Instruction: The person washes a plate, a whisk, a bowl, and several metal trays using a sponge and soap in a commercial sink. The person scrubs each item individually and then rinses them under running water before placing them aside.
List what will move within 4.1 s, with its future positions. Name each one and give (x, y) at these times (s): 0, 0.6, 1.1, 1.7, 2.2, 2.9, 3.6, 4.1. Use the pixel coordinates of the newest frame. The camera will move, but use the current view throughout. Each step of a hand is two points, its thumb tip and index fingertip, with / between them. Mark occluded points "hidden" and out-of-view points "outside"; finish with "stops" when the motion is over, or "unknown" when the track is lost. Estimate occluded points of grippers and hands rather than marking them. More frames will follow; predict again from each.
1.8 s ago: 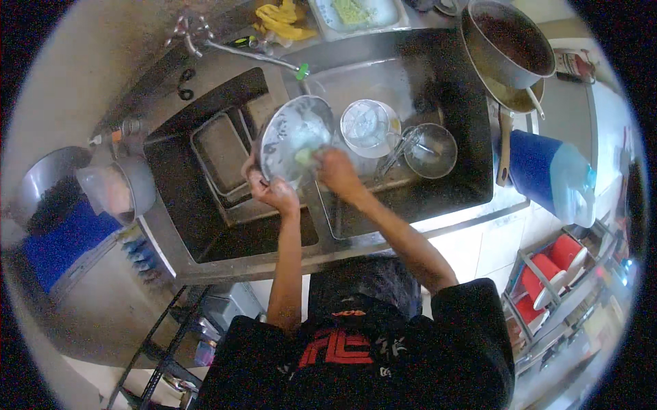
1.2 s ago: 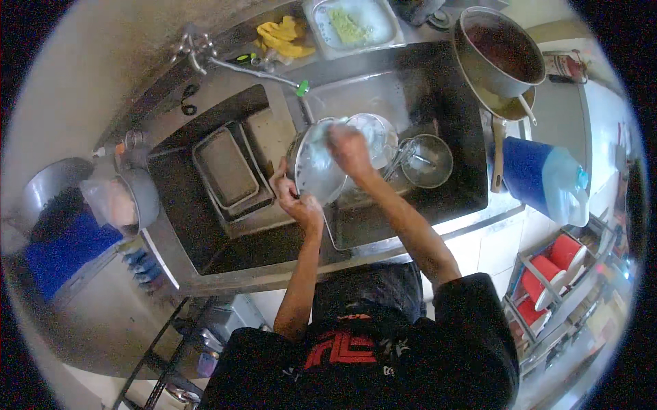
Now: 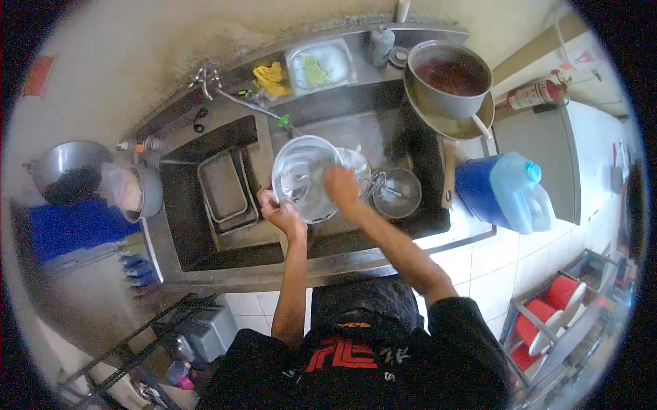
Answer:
round steel bowl: (307, 178) (317, 181) (330, 202) (330, 190) (324, 188) (310, 175) (320, 187) (334, 204)
yellow-green sponge: (327, 176) (307, 204) (318, 192) (331, 169) (328, 159) (346, 185) (342, 211) (355, 180)
left hand: (284, 198)/(279, 198) (285, 201)/(280, 205) (287, 194)/(291, 187) (303, 182)/(310, 181) (305, 180)/(312, 174) (284, 179)/(288, 169) (287, 194)/(296, 190) (354, 213)/(353, 209)
right hand: (323, 178)/(326, 179) (319, 204)/(312, 190) (326, 205)/(325, 194) (322, 182)/(328, 170) (327, 170)/(332, 159) (334, 197)/(338, 172) (336, 222)/(346, 205) (345, 198)/(352, 186)

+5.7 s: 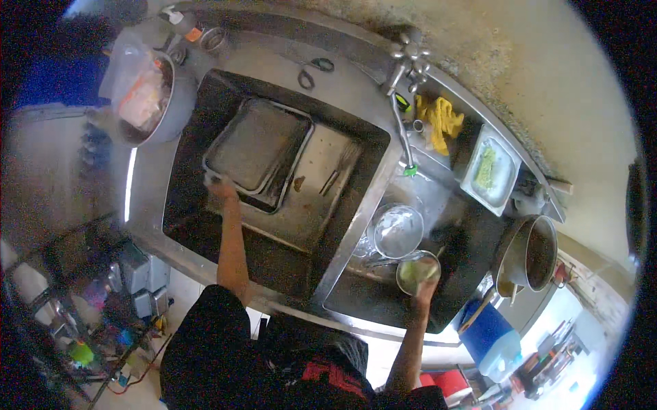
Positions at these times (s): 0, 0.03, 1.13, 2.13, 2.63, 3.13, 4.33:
yellow-green sponge: (420, 271) (428, 265) (405, 238) (369, 235) (340, 262) (372, 235) (368, 244)
rectangular steel tray: (257, 146) (257, 143) (376, 262) (377, 326) (370, 325) (369, 303) (351, 279)
left hand: (222, 170)/(217, 168) (218, 168)/(212, 167) (291, 275)/(264, 245) (322, 326)/(311, 305) (319, 318)/(312, 309) (311, 307)/(304, 289) (289, 285)/(283, 269)
right hand: (420, 271)/(429, 262) (429, 264)/(438, 255) (394, 264)/(413, 229) (357, 252)/(359, 246) (335, 267)/(338, 258) (357, 240)/(375, 232) (343, 250)/(365, 231)

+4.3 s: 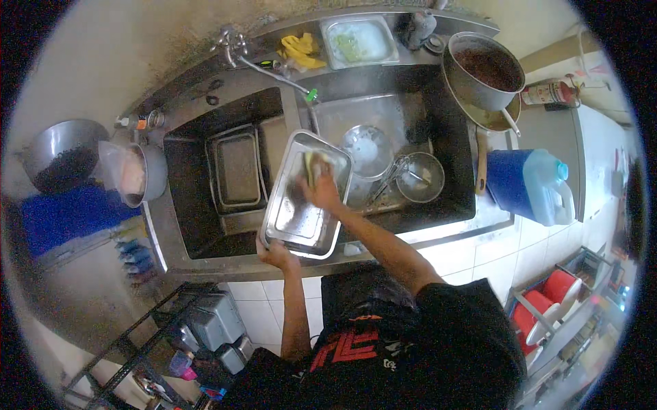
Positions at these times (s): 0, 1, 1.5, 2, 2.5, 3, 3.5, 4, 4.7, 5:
yellow-green sponge: (313, 166) (313, 159) (306, 210) (305, 157) (276, 167) (343, 204) (349, 191) (357, 151) (274, 151) (275, 149)
rectangular steel tray: (306, 195) (316, 186) (306, 180) (316, 183) (308, 175) (314, 169) (313, 153) (316, 159) (338, 179) (336, 187)
left hand: (276, 235)/(266, 226) (283, 221)/(278, 212) (279, 223)/(270, 214) (281, 225)/(274, 216) (270, 223)/(272, 217) (307, 202)/(299, 194) (315, 195)/(311, 187) (328, 200)/(318, 193) (318, 207)/(311, 197) (315, 208)/(308, 195)
right hand: (296, 182)/(304, 159) (307, 175)/(309, 161) (307, 208)/(309, 194) (294, 163)/(297, 150) (267, 175)/(275, 173) (334, 227)/(335, 211) (349, 201)/(355, 193) (357, 161)/(366, 146) (288, 144)/(273, 129) (291, 146)/(291, 130)

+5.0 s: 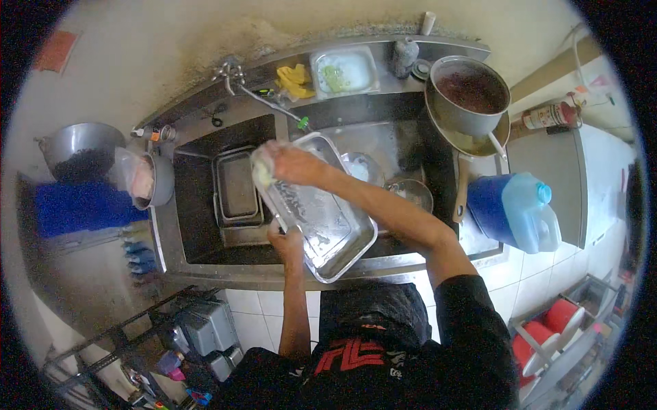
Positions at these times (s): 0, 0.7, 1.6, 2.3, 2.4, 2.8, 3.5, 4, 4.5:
yellow-green sponge: (264, 169) (320, 152) (315, 138) (259, 169) (294, 140) (289, 203) (298, 209) (331, 197) (357, 127)
rectangular steel tray: (316, 207) (312, 215) (311, 206) (313, 203) (309, 200) (296, 191) (264, 167) (275, 184) (351, 191)
left hand: (296, 225)/(291, 213) (288, 228)/(288, 218) (294, 223)/(291, 212) (279, 218)/(275, 207) (281, 214)/(278, 204) (276, 210)/(272, 198) (257, 209)/(236, 200) (250, 201)/(234, 194) (297, 186)/(307, 187)
right hand: (278, 168)/(280, 153) (318, 163)/(326, 151) (316, 150)/(324, 146) (260, 158)/(247, 145) (293, 145)/(279, 130) (293, 192)/(287, 171) (303, 222)/(297, 203) (340, 221)/(331, 204) (350, 145)/(348, 126)

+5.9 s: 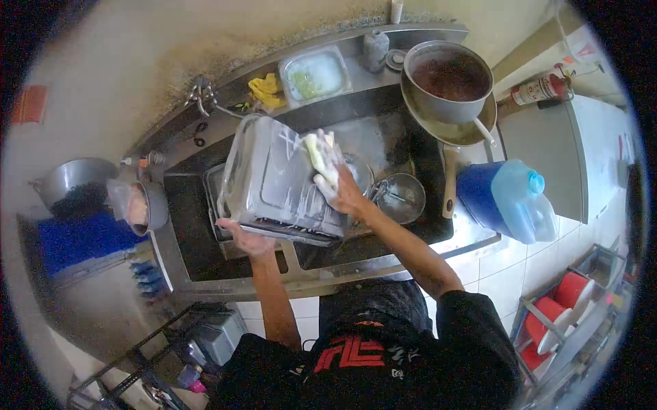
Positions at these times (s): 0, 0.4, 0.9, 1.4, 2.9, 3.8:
yellow-green sponge: (318, 154) (348, 212) hidden hidden (316, 72) (341, 192)
rectangular steel tray: (282, 182) (282, 177) (365, 154) (348, 162) (333, 177) (333, 177)
wire whisk: hidden hidden (266, 174) (266, 174) (242, 190) (328, 182)
left hand: (245, 234)/(234, 204) (252, 226)/(214, 215) (329, 208)/(335, 192) (337, 189)/(341, 184) (254, 202)/(254, 196) (322, 183)/(337, 178)
right hand: (313, 207)/(308, 184) (337, 222)/(344, 200) (377, 130)/(373, 125) (339, 204)/(345, 189) (317, 80)/(323, 69) (344, 207)/(342, 192)

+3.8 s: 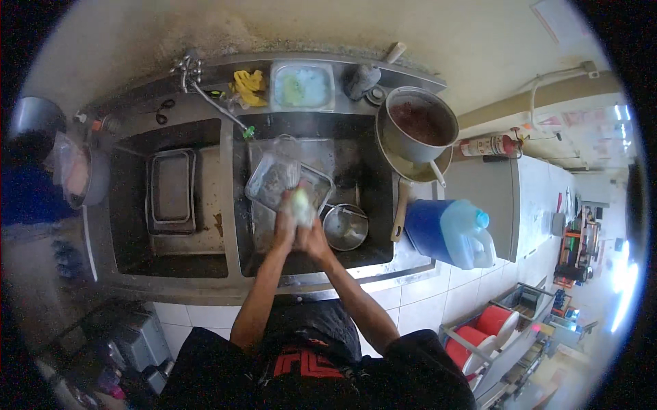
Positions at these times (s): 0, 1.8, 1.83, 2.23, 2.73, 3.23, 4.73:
yellow-green sponge: (300, 202) (285, 188) (277, 201) (301, 206) (296, 188) hidden (292, 236)
wire whisk: (289, 190) (281, 214) (273, 221) (291, 208) (286, 224) (266, 205) (258, 214)
left hand: (286, 189)/(298, 188) (283, 226)/(286, 230) (277, 229)/(281, 232) (286, 217)/(296, 219) (282, 229)/(290, 238) (277, 216)/(275, 207) (271, 207)/(275, 214)
right hand: (301, 217)/(300, 203) (278, 212)/(267, 201) (275, 217)/(263, 207) (307, 191)/(289, 189) (290, 185)/(285, 178) (271, 225)/(279, 207) (288, 256)/(285, 234)

